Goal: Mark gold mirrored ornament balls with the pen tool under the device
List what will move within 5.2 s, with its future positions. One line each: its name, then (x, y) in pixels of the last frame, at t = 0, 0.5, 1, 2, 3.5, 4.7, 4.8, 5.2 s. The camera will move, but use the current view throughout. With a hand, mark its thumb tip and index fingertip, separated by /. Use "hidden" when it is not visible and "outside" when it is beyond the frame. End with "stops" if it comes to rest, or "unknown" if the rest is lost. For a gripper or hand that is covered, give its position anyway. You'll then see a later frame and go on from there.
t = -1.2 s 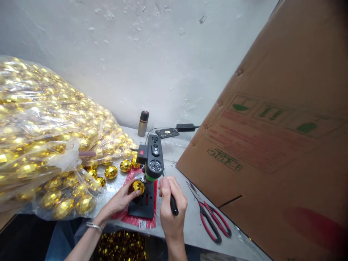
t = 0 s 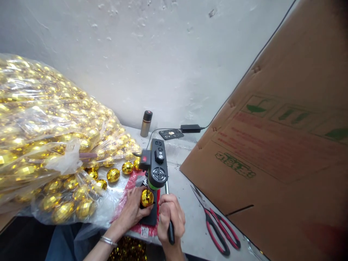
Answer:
gold mirrored ball: (147, 197) (148, 199) (148, 199) (144, 220) hidden hidden hidden hidden
gold mirrored ball: (113, 175) (113, 175) (113, 175) (113, 175) (147, 198) stops
black-handled press lever: (171, 231) (171, 234) (171, 234) (181, 223) (179, 225) (171, 234) (171, 234) (170, 232)
left hand: (150, 206)/(148, 193) (151, 206)/(149, 193) (149, 207)/(149, 193) (143, 230)/(143, 201) (148, 204)/(148, 189) stops
right hand: (166, 206)/(159, 217) (165, 207)/(157, 216) (167, 207)/(158, 217) (171, 194)/(164, 209) (169, 195)/(161, 208) (166, 207)/(157, 215) stops

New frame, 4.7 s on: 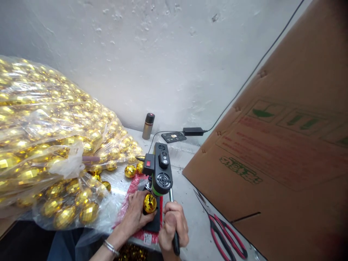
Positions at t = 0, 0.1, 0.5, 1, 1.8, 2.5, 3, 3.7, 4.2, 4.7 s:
gold mirrored ball: (150, 203) (150, 203) (150, 204) (150, 204) (142, 234) hidden hidden hidden hidden hidden
gold mirrored ball: (130, 171) (130, 171) (130, 171) (130, 171) (130, 171) (137, 193) (149, 200) (150, 203) stops
black-handled press lever: (176, 242) (176, 242) (174, 240) (168, 236) (182, 232) (186, 228) (184, 232) (179, 238) (175, 241) (176, 241)
left hand: (152, 210)/(151, 197) (152, 210)/(151, 197) (152, 209)/(150, 195) (150, 207)/(149, 192) (131, 189)/(134, 177) (139, 189)/(139, 186) (150, 203)/(146, 189) (151, 208)/(147, 194) stops
right hand: (170, 213)/(161, 221) (170, 213)/(161, 221) (170, 212)/(161, 221) (168, 217)/(159, 222) (175, 201)/(167, 214) (176, 197)/(172, 218) (175, 199)/(168, 215) (173, 208)/(164, 218) (169, 212)/(161, 220) (170, 212)/(161, 221)

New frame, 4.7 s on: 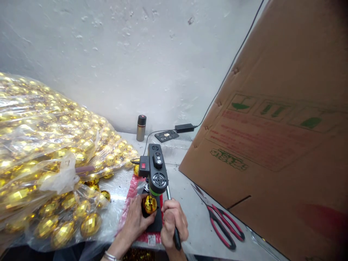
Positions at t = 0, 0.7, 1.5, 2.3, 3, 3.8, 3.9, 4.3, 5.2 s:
gold mirrored ball: (150, 204) (150, 206) outside hidden hidden hidden hidden hidden hidden
gold mirrored ball: (104, 197) (104, 197) hidden (122, 194) (141, 202) (146, 204) (147, 206) (150, 205) (150, 205)
black-handled press lever: (177, 238) (170, 238) (179, 231) (182, 228) (184, 228) (183, 231) (182, 231) (182, 232) (178, 239)
left hand: (152, 211)/(148, 197) (153, 211)/(148, 197) (113, 202)/(118, 194) (121, 188)/(125, 187) (145, 201)/(140, 193) (149, 211)/(146, 195) (150, 211)/(148, 195) (154, 210)/(150, 198) (155, 212)/(150, 200)
right hand: (169, 211)/(161, 221) (167, 215)/(159, 224) (170, 203)/(163, 216) (172, 198)/(165, 214) (171, 199)/(165, 213) (171, 202)/(165, 214) (171, 201)/(164, 215) (171, 203)/(165, 214) (170, 212)/(163, 222)

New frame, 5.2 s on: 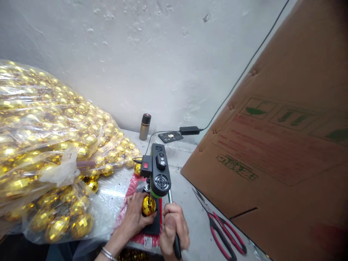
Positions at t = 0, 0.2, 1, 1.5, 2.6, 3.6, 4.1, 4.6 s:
gold mirrored ball: hidden hidden hidden hidden (136, 201) (148, 205) stops
black-handled press lever: (177, 246) (177, 245) (170, 238) (188, 231) (179, 240) (177, 244) stops
left hand: (153, 213)/(149, 200) (152, 213)/(150, 199) (154, 212)/(151, 198) (143, 230)/(139, 196) (142, 196)/(138, 188) (150, 214)/(148, 196) stops
right hand: (170, 216)/(162, 225) (170, 216)/(162, 225) (166, 217)/(158, 225) (174, 200)/(167, 211) (172, 209)/(163, 221) (171, 214)/(163, 226) stops

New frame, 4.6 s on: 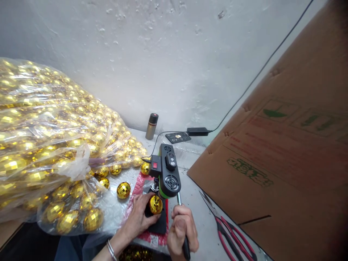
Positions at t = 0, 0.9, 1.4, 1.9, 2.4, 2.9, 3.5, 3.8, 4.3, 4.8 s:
gold mirrored ball: (156, 205) (146, 254) hidden hidden hidden hidden hidden hidden hidden hidden
gold mirrored ball: (123, 191) (125, 191) (139, 195) (153, 204) (156, 206) (156, 206) (155, 206) (156, 206) (155, 206) (159, 216)
black-handled press lever: (186, 247) (190, 240) (196, 238) (197, 238) (187, 246) (187, 248) (185, 247) (185, 246) (195, 240) (194, 239)
left hand: (156, 215)/(156, 196) (133, 201)/(130, 186) (143, 198)/(140, 183) (153, 210)/(154, 194) (156, 213)/(156, 196) (157, 215)/(157, 200) (157, 214)/(157, 199) (158, 213)/(157, 198) (157, 213)/(157, 196) (120, 174)/(116, 168)
right hand: (179, 217)/(171, 227) (182, 209)/(173, 223) (185, 204)/(176, 219) (184, 202)/(176, 216) (180, 213)/(171, 224) (179, 217)/(170, 226) (180, 218)/(170, 227) (178, 217)/(169, 227) (184, 206)/(175, 219) (183, 207)/(173, 214)

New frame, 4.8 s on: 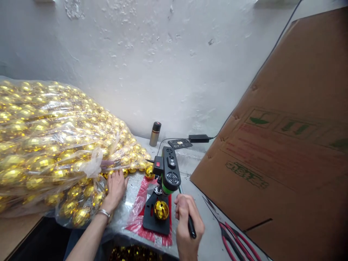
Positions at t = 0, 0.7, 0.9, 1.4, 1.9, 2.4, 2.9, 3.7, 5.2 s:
gold mirrored ball: hidden (132, 183) (136, 194) (144, 203) (148, 201) (156, 205) (157, 207) (159, 208) (154, 236)
black-handled press lever: (191, 226) (189, 212) (189, 213) (189, 213) (189, 213) (188, 215) (198, 216) (183, 223) (185, 221)
left hand: (126, 176)/(122, 172) (134, 180)/(133, 176) (135, 190)/(137, 189) (146, 197)/(144, 191) (155, 200)/(149, 195) (158, 210)/(155, 196) (160, 214)/(158, 199) (161, 216)/(160, 201) (152, 226)/(144, 196)
right hand: (182, 200)/(174, 208) (179, 204)/(187, 195) (174, 203)/(174, 196) (170, 227)/(168, 218) (177, 228)/(171, 221) (185, 237)/(180, 227) (180, 203)/(175, 208) (181, 213)/(173, 220) (184, 197)/(176, 208)

